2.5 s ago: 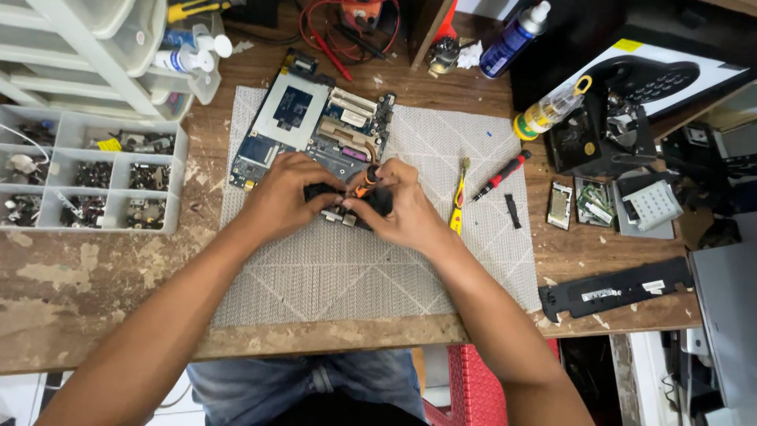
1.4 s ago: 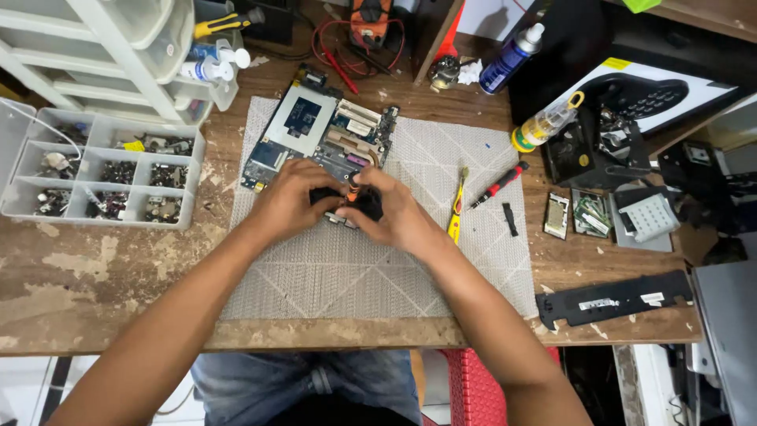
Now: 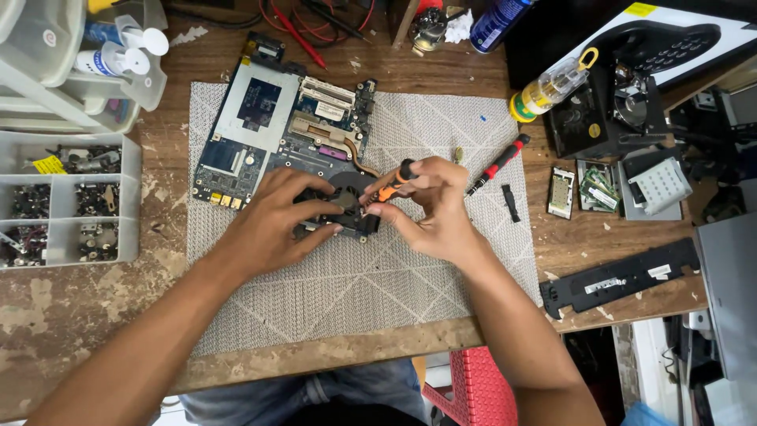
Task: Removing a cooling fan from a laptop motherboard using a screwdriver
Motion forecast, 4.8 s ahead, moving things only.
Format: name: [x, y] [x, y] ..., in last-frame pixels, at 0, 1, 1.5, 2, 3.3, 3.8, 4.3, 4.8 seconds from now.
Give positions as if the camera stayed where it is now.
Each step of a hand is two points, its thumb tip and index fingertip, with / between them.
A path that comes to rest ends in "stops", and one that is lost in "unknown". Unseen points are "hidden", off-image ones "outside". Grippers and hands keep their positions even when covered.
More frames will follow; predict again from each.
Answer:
orange and black screwdriver: [384, 192] [383, 189] [392, 191] [391, 191] [383, 195] [379, 200] [374, 207] [373, 204]
left hand: [331, 229]/[340, 214] [341, 225]/[344, 221] [347, 239]/[349, 216] stops
right hand: [376, 211]/[414, 169] [373, 206]/[422, 161] [383, 207]/[426, 166] [380, 211]/[412, 167] [375, 213]/[392, 175] [373, 219]/[382, 190] [368, 226]/[374, 199] [380, 219]/[384, 193]

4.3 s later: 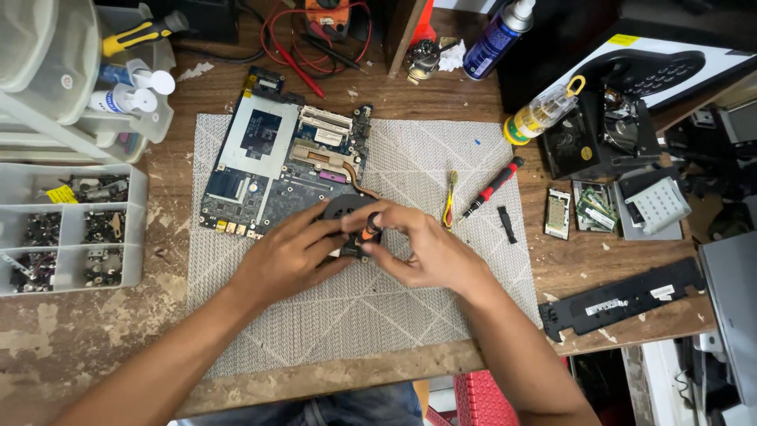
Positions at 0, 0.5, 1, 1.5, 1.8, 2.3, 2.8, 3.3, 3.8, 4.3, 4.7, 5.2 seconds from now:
orange and black screwdriver: [368, 232] [368, 228] [369, 236] [366, 232] [424, 185] [418, 197] stops
red and black screwdriver: [492, 187] [492, 187] [492, 187] [492, 187] [492, 187] [491, 183] [490, 180] [456, 178] [405, 198] [385, 216] [381, 230] [380, 233]
right hand: [363, 250]/[367, 225] [375, 242]/[378, 218] [369, 250]/[378, 235] [363, 249]/[369, 235] [412, 195]/[450, 143] [456, 188]/[473, 153] [477, 180]/[516, 147] [447, 178]/[476, 112] [398, 213]/[431, 146] [380, 228]/[394, 179] [377, 244]/[379, 214] [375, 246]/[389, 221]

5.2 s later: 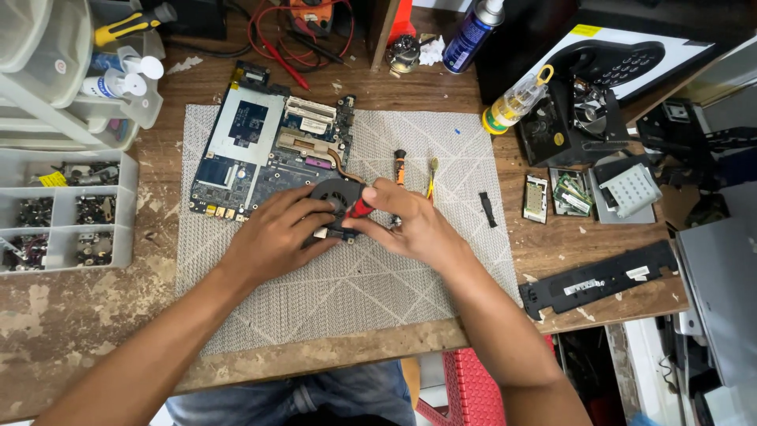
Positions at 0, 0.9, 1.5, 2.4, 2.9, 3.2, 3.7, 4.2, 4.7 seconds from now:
red and black screwdriver: [360, 208] [354, 194] [357, 185] [360, 193] [355, 206] [352, 205] [356, 206] [353, 213] [371, 193]
left hand: [334, 241]/[331, 222] [309, 198]/[328, 179] [376, 209]/[375, 180] [361, 220]/[399, 176] [280, 179]/[298, 165] [272, 205]/[294, 196] [296, 210]/[302, 193] [319, 235]/[324, 192] [330, 233]/[338, 182]
right hand: [357, 224]/[367, 195] [360, 215]/[360, 185] [359, 224]/[374, 196] [360, 216]/[383, 204] [354, 229]/[377, 207] [354, 231]/[373, 205] [350, 231]/[379, 205] [346, 232]/[369, 209] [355, 212]/[391, 187]

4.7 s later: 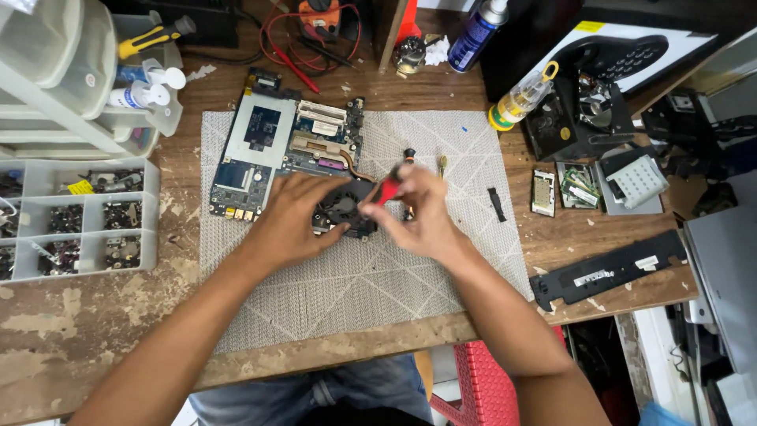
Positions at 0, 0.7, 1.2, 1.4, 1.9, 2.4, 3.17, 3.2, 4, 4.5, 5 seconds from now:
laptop motherboard with cooling fan: [292, 155] [292, 156] [284, 149] [282, 149] [283, 149] [283, 150] [283, 148] [283, 147] [282, 133] [305, 130] [304, 135]
red and black screwdriver: [387, 192] [391, 184] [392, 177] [394, 175] [393, 176] [379, 178] [382, 175] [382, 174] [392, 181] [430, 166] [422, 186]
left hand: [344, 231]/[351, 182] [338, 228]/[345, 181] [332, 227]/[332, 166] [338, 227]/[332, 159] [337, 228]/[329, 159] [341, 230]/[335, 159] [360, 263]/[341, 262] [366, 276]/[346, 281] [351, 222]/[354, 204] [345, 224]/[347, 206] [344, 228]/[344, 211]
right hand: [369, 211]/[403, 185] [372, 205]/[377, 195] [364, 231]/[363, 157] [367, 227]/[368, 158] [368, 226]/[366, 163] [360, 228]/[363, 166] [360, 220]/[364, 160] [360, 221]/[364, 160] [379, 225]/[375, 162] [424, 173]/[421, 152] [415, 193]/[448, 144]

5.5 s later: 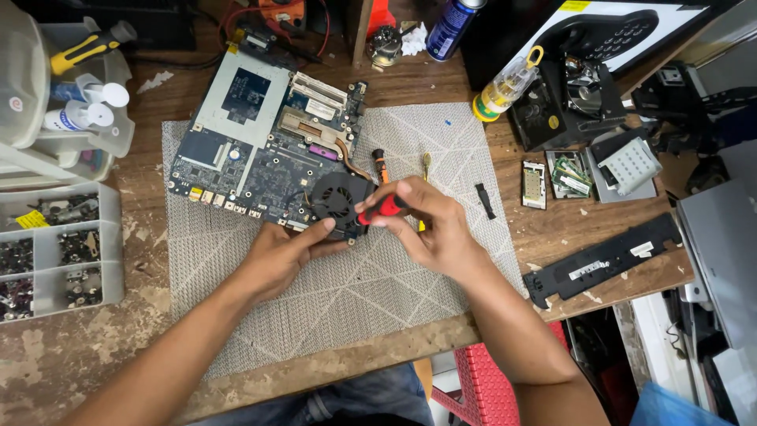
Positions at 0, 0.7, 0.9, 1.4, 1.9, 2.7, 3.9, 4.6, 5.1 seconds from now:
laptop motherboard with cooling fan: [273, 140] [270, 143] [273, 143] [262, 140] [257, 137] [267, 145] [264, 143] [287, 175] [293, 176]
red and black screwdriver: [380, 209] [377, 210] [379, 211] [367, 229] [368, 227] [363, 217] [370, 199] [413, 164] [420, 152]
left hand: [318, 240]/[321, 224] [324, 231]/[330, 216] [321, 236]/[326, 222] [325, 224]/[282, 258] [324, 246]/[324, 227] [337, 229]/[331, 207] [320, 232]/[317, 220] [343, 247]/[360, 259] [346, 273]/[355, 246]
right hand: [377, 216]/[394, 183] [374, 221]/[398, 190] [378, 223]/[395, 189] [379, 231]/[353, 222] [371, 242]/[378, 232] [354, 231]/[365, 195] [346, 214]/[377, 164] [390, 175]/[448, 121] [399, 162]/[453, 109]

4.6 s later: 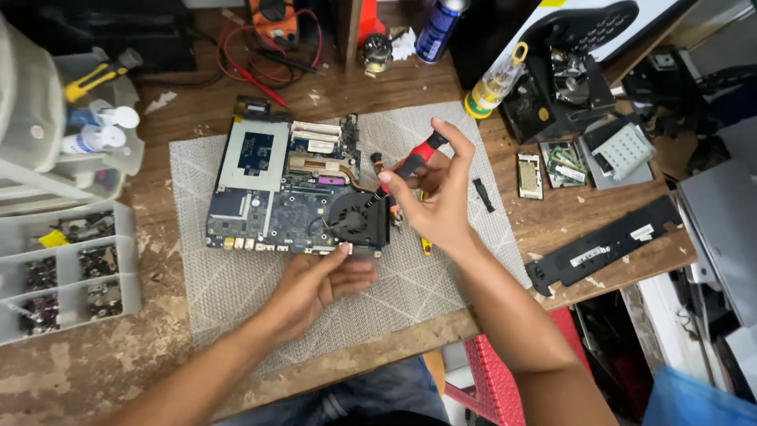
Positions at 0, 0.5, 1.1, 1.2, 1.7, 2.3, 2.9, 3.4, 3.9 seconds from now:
laptop motherboard with cooling fan: [290, 183] [296, 183] [292, 188] [289, 189] [286, 189] [284, 189] [284, 190] [282, 194] [279, 195]
red and black screwdriver: [409, 166] [415, 154] [404, 157] [411, 151] [384, 176] [367, 197] [363, 198] [366, 193] [338, 233]
left hand: [347, 249]/[364, 260] [351, 273]/[358, 247] [353, 269]/[358, 196] [353, 274]/[358, 200] [356, 269]/[347, 212] [358, 269]/[349, 213] [361, 271]/[351, 214] [351, 288]/[352, 213] [320, 284]/[321, 232]
right hand: [388, 177]/[439, 123] [395, 165]/[443, 111] [394, 166]/[406, 121] [399, 161]/[420, 112] [373, 190]/[398, 138] [363, 210]/[360, 176] [355, 213]/[351, 183] [351, 207]/[360, 170] [326, 255]/[335, 210]

